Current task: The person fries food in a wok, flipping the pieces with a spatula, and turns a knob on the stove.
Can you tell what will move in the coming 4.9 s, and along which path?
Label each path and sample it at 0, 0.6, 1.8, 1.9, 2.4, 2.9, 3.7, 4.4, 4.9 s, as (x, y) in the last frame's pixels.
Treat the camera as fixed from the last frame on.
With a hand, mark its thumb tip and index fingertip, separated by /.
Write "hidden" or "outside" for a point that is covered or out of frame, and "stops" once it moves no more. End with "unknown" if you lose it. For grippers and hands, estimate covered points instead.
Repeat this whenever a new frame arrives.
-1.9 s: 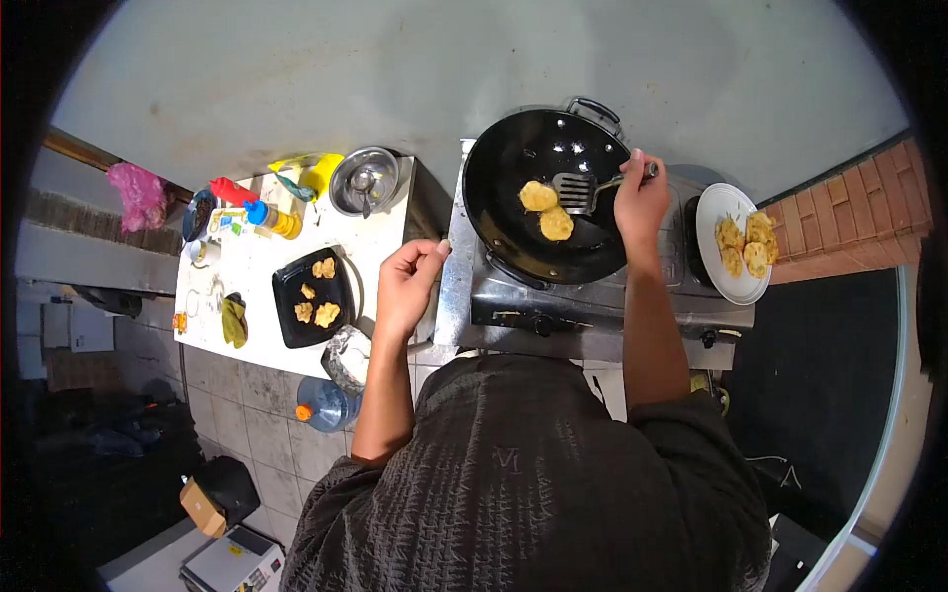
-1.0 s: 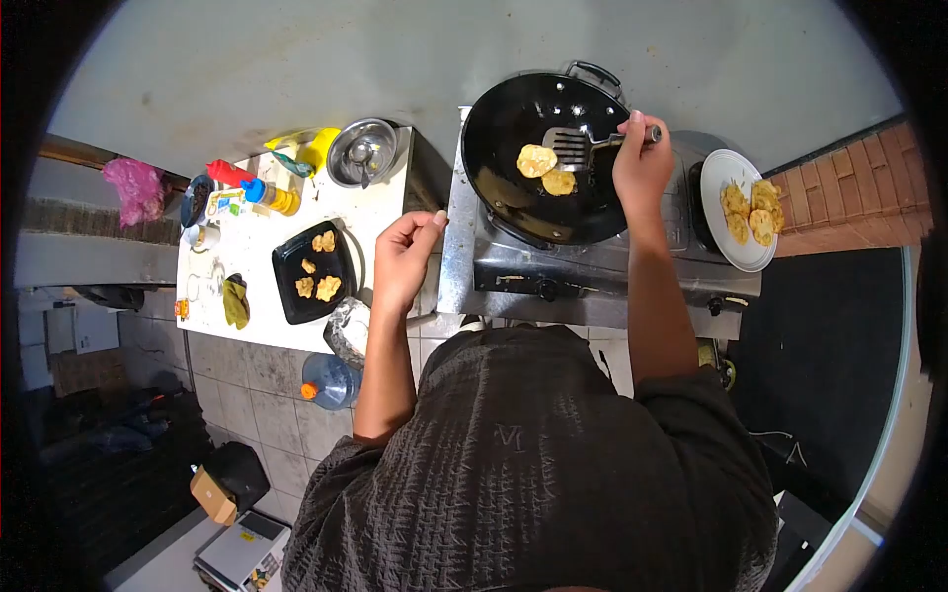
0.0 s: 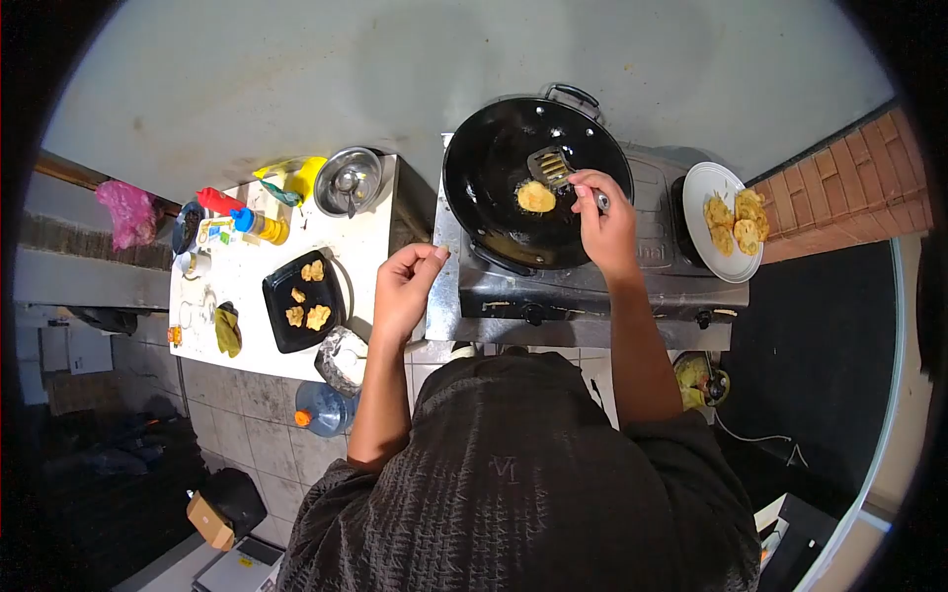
slotted metal spatula: (564, 176) (560, 191) (558, 161) (559, 161) (558, 153) (559, 160) (597, 178) (600, 198) (598, 203)
round golden fritter: (551, 166) (546, 177) (535, 177) stops
left hand: (443, 251)/(446, 259) (452, 232)/(454, 242) (439, 226)/(441, 235) (440, 225)/(444, 234) (440, 230)/(442, 240) (439, 235)/(443, 242) (436, 242)/(440, 249) (455, 219)/(459, 227) (471, 218)/(471, 230)
right hand: (578, 186)/(577, 183) (589, 198)/(584, 193) (586, 169)/(581, 162) (584, 171)/(579, 164) (585, 161)/(579, 156) (578, 165)/(576, 161) (629, 178)/(621, 175) (617, 188)/(622, 194) (610, 196)/(615, 200)

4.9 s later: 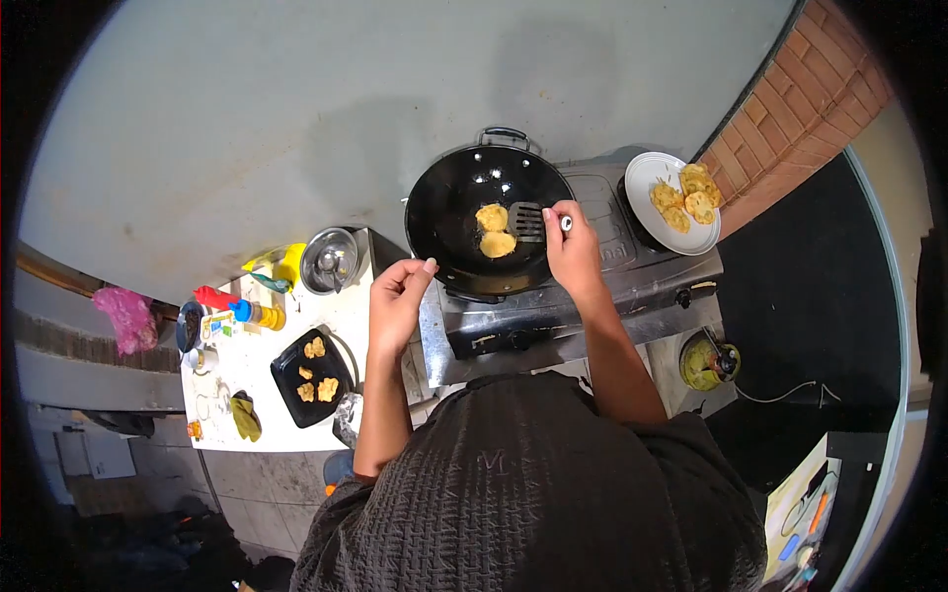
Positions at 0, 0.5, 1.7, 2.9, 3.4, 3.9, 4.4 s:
slotted metal spatula: (539, 222) (534, 227) (543, 216) (518, 196) (542, 189) (538, 217) (534, 212)
right hand: (547, 213)/(554, 215) (541, 219)/(550, 215) (560, 210)/(565, 206) (535, 197)/(533, 192) (562, 192)/(559, 184) (559, 214)/(555, 208) (554, 218)/(549, 209)

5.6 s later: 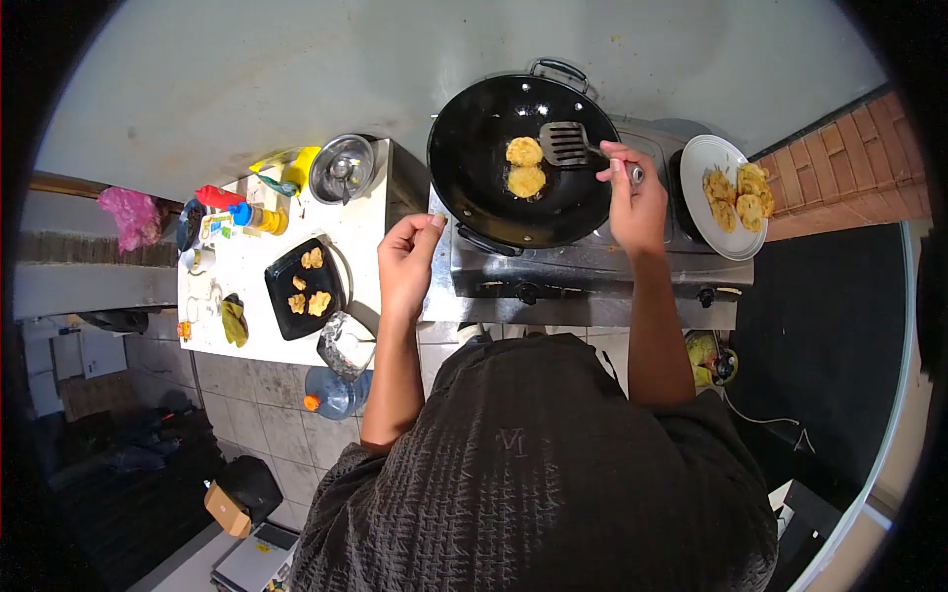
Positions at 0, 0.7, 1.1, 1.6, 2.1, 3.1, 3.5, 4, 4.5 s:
slotted metal spatula: (584, 151) (568, 170) (566, 168) (555, 165) (556, 156) (549, 154) (562, 159) (563, 175) (575, 229)
left hand: (438, 219)/(444, 224) (432, 212)/(436, 220) (438, 211)/(443, 218) (438, 207)/(443, 216) (436, 209)/(441, 217) (435, 229)/(440, 239) (430, 232)/(433, 243) (437, 253)/(443, 271) (499, 317)/(498, 330)
right hand: (616, 161)/(613, 154) (607, 165)/(606, 164) (608, 165)/(608, 162) (580, 173)/(578, 165) (591, 173)/(588, 163) (580, 165)/(578, 159) (599, 170)/(598, 163) (610, 211)/(611, 202) (603, 232)/(597, 216)

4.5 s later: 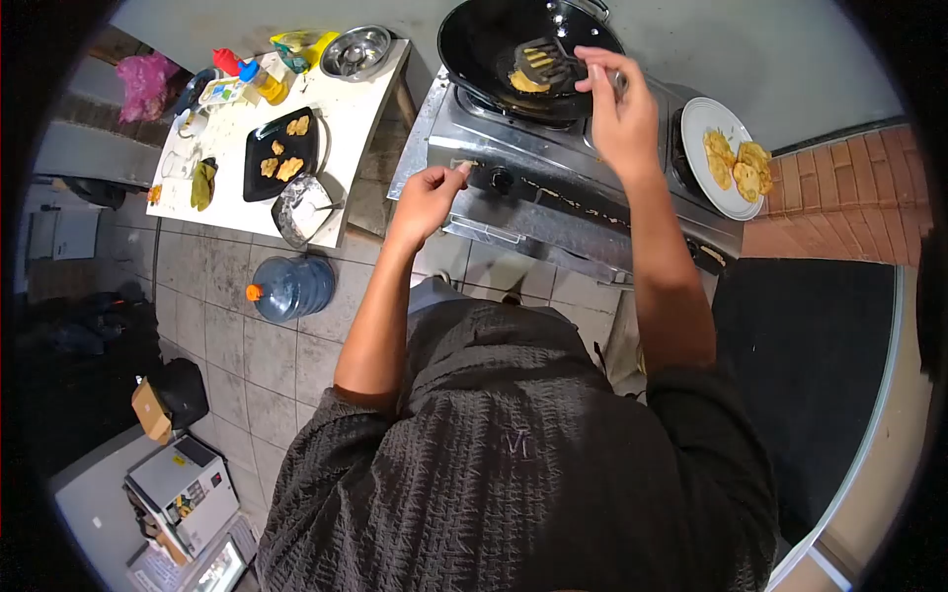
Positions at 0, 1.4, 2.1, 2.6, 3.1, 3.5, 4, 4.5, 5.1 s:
slotted metal spatula: (564, 62) hidden hidden hidden (597, 48) (582, 43) (569, 62) (566, 48) (590, 33)
round golden fritter: (529, 81) (529, 81) (529, 81) (529, 81) (529, 81) (529, 81) (511, 61) (502, 19) outside
left hand: (467, 168)/(462, 192) (508, 181)/(491, 180) (506, 180)/(490, 177) (509, 183)/(487, 183) (435, 128)/(424, 152) (410, 91)/(399, 113) (424, 73)/(415, 91) (433, 55)/(425, 72) (422, 60)/(419, 75)
right hand: (593, 67)/(588, 57) (625, 70)/(623, 64) (627, 67)/(625, 61) (638, 64)/(635, 59) (636, 32)/(635, 29) (611, 29)/(613, 31) (624, 62)/(624, 65) (626, 66)/(630, 66) (630, 46)/(632, 43)

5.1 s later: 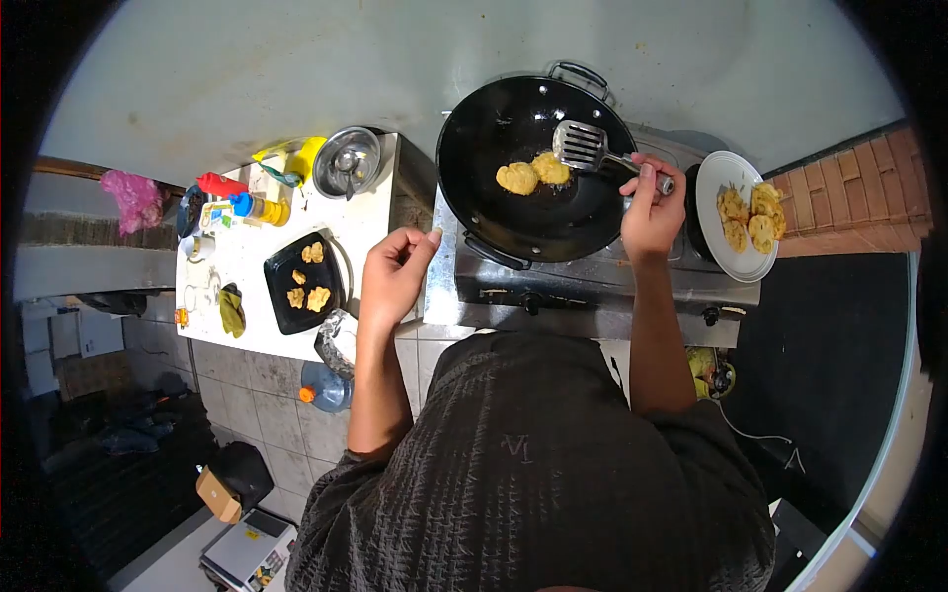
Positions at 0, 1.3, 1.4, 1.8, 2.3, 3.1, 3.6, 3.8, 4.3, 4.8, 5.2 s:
slotted metal spatula: (603, 155) (592, 173) (587, 178) (588, 164) (596, 163) (573, 176) (593, 159) (596, 148) (580, 153) (564, 146) (575, 175)
round golden fritter: (517, 178) (517, 178) (517, 178) (517, 178) (517, 178) (543, 177) (546, 166) (546, 166) (533, 163) (532, 175) (517, 170)
round golden fritter: (551, 167) (537, 198) (528, 205) (534, 195) (534, 195) (514, 197) (528, 187) (528, 187) (528, 187) (542, 204) (538, 197)
right hand: (647, 168)/(648, 160) (664, 173)/(663, 167) (657, 175)/(657, 169) (646, 169)/(646, 162) (637, 167)/(636, 160) (630, 167)/(627, 164) (643, 161)/(642, 156) (640, 153)/(639, 146) (614, 152)/(612, 146) (596, 144)/(595, 139) (614, 165)/(611, 161)

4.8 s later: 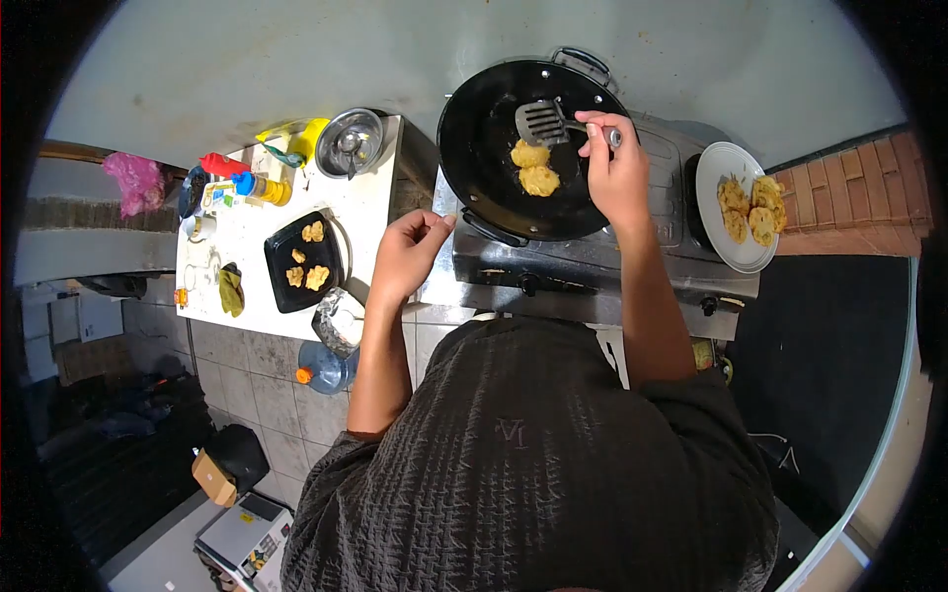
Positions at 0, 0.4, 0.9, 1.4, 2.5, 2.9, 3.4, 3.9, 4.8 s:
slotted metal spatula: (563, 126) (573, 155) (586, 142) (550, 136) (585, 133) (567, 142) (572, 139) (596, 130) (568, 128)
round golden fritter: (530, 152) (515, 145) (515, 145) (511, 157) (512, 160) (528, 171) stops
round golden fritter: (539, 181) (535, 171) (535, 171) (535, 171) (550, 158) (551, 146) (556, 144) (554, 140) (546, 144)
right hand: (594, 125)/(594, 120) (612, 145)/(610, 142) (614, 140)/(612, 135) (577, 127)/(577, 122) (601, 128)/(603, 123) (585, 140)/(587, 134) (589, 138)/(591, 133) (619, 132)/(619, 126) (590, 123)/(591, 119)

